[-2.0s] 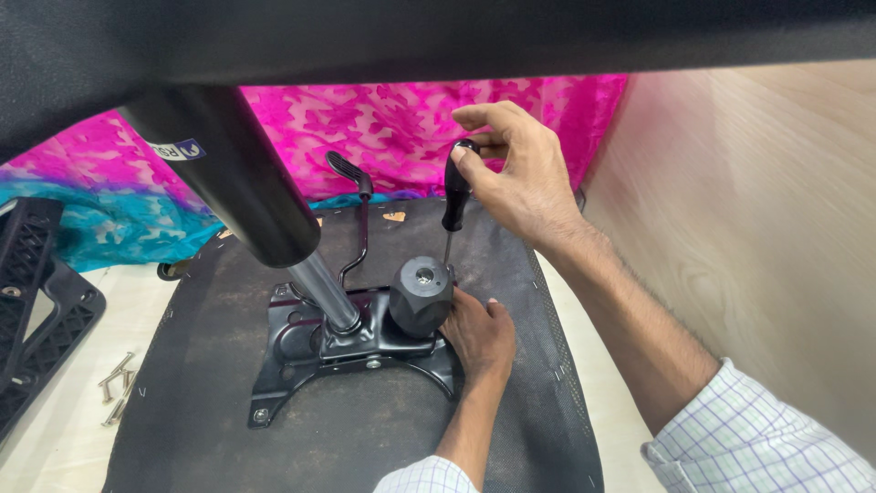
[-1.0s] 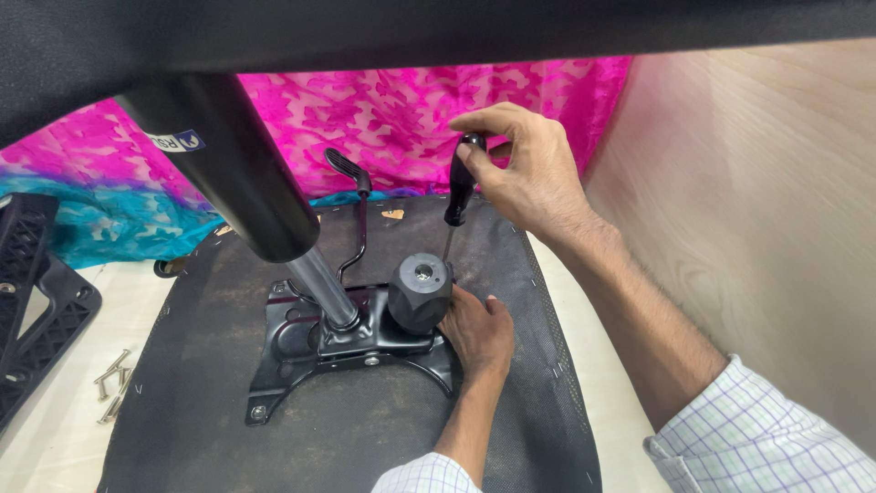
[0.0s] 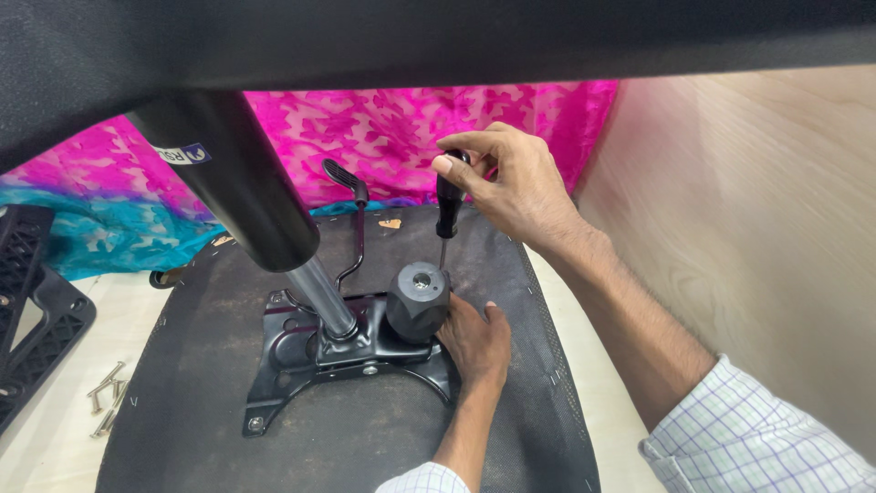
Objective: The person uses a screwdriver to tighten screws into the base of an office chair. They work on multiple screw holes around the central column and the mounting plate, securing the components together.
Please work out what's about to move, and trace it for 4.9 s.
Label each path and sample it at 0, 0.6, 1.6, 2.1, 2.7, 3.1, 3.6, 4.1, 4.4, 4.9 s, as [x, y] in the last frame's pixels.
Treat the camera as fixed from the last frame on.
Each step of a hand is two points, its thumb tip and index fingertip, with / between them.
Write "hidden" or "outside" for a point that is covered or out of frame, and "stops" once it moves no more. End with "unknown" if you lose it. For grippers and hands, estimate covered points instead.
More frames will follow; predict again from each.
right hand: [440, 165]/[450, 149] [447, 166]/[448, 139] [451, 163]/[464, 151] [450, 159]/[459, 145] [442, 163]/[450, 147] [455, 156]/[454, 133] [451, 156]/[446, 134] [453, 161]/[450, 142] [452, 161]/[452, 134] [458, 152]/[459, 128]

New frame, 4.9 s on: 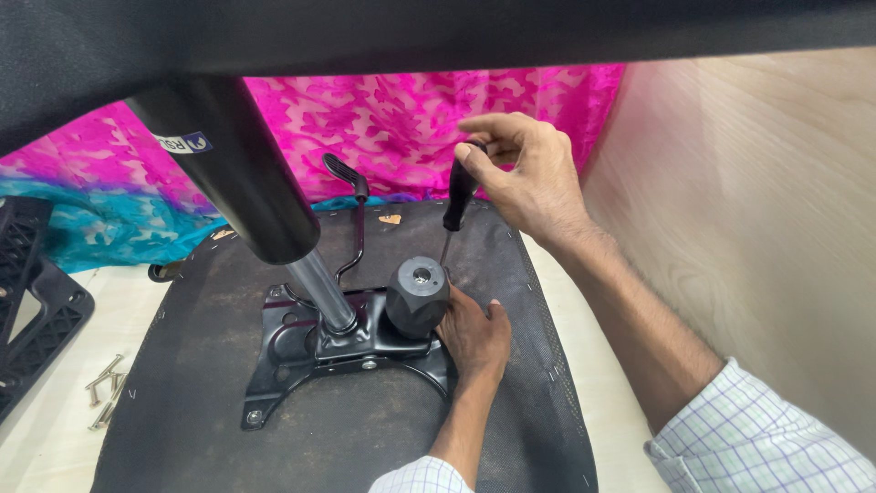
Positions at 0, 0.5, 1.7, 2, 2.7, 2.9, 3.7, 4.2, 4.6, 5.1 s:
left hand: [502, 304]/[436, 275] [502, 304]/[437, 274] [502, 304]/[437, 275] [499, 305]/[435, 277] [471, 313]/[480, 302] [406, 266]/[399, 252] [433, 271]/[441, 262] [446, 276]/[442, 263] stops
right hand: [463, 146]/[464, 122] [462, 150]/[471, 124] [473, 145]/[477, 138] [461, 151]/[473, 133] [437, 174]/[452, 145] [434, 174]/[442, 147] [430, 165]/[445, 138] [445, 159]/[450, 137] [446, 162]/[454, 138] [441, 163]/[470, 143]

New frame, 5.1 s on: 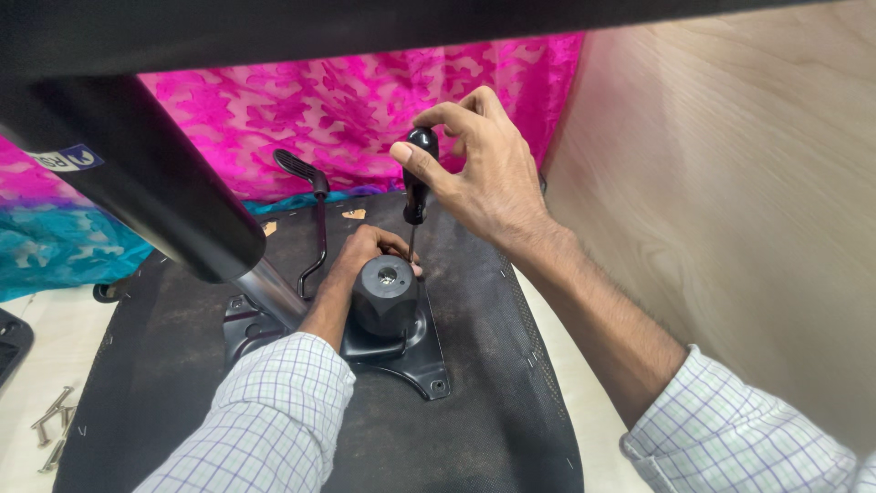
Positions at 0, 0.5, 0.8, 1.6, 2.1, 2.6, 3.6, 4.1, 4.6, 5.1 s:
right hand: [397, 155]/[428, 131] [408, 145]/[418, 120] [409, 154]/[423, 139] [399, 145]/[410, 131] [416, 142]/[418, 130] [405, 156]/[416, 129] [402, 147]/[423, 124] [409, 142]/[415, 127] [411, 149]/[426, 128] [415, 154]/[431, 129]

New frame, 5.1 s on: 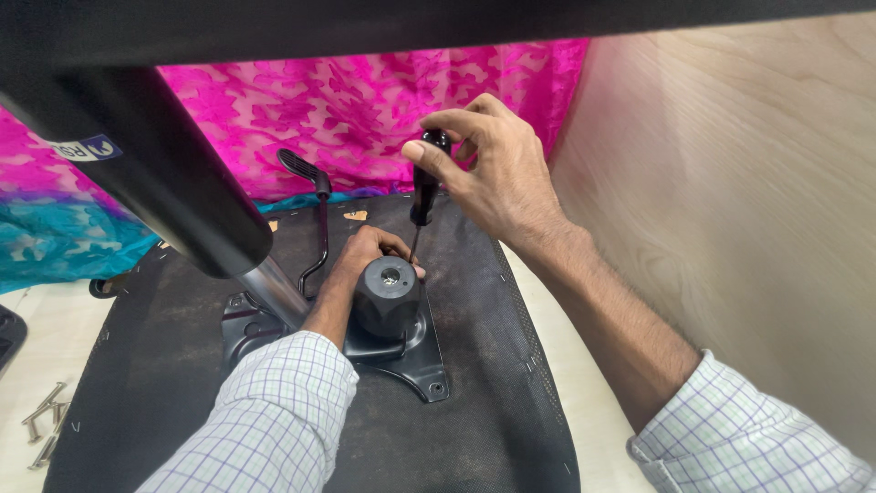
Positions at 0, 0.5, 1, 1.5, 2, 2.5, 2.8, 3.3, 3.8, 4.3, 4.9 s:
right hand: [420, 155]/[437, 131] [414, 154]/[422, 127] [416, 148]/[423, 119] [413, 149]/[415, 115] [413, 148]/[420, 118] [425, 145]/[429, 134] [410, 154]/[421, 130] [413, 155]/[428, 133] [416, 162]/[419, 111] [407, 165]/[422, 133] [413, 152]/[423, 126]

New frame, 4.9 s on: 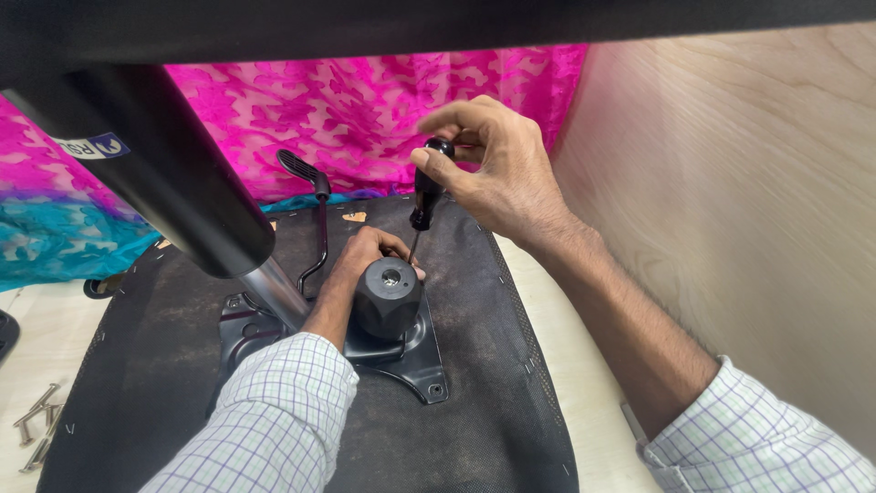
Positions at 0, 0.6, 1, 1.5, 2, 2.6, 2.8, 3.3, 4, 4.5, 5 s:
black-handled screwdriver: [426, 203] [424, 202] [423, 202] [421, 202] [424, 200] [430, 204] [426, 199] [434, 201] [460, 202] [461, 201] [426, 197]
right hand: [414, 155]/[424, 129] [423, 153]/[437, 131] [416, 154]/[434, 142] [416, 154]/[434, 139] [424, 150]/[441, 134] [421, 174]/[435, 141] [422, 172]/[429, 124] [438, 170]/[430, 128] [460, 181]/[459, 153] [444, 171]/[468, 125] [411, 173]/[430, 124]

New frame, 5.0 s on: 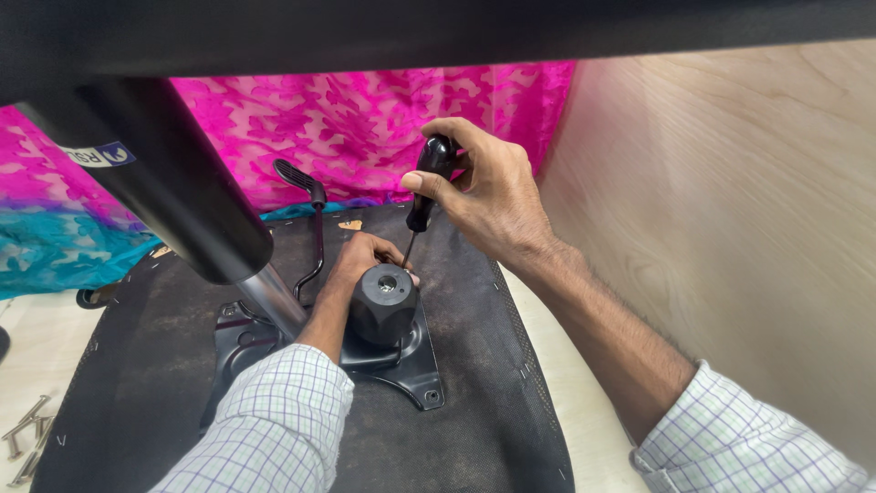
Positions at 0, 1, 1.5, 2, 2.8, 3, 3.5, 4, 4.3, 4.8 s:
black-handled screwdriver: [422, 205] [408, 212] [412, 209] [414, 210] [411, 213] [410, 209] [405, 206] stops
right hand: [407, 182]/[426, 135] [398, 178]/[397, 137] [399, 167]/[404, 132] [408, 167]/[407, 136] [398, 185]/[393, 143] [403, 185]/[395, 145] [388, 174]/[402, 141] [394, 159]/[400, 126] [388, 165]/[399, 122] [397, 155]/[398, 117]

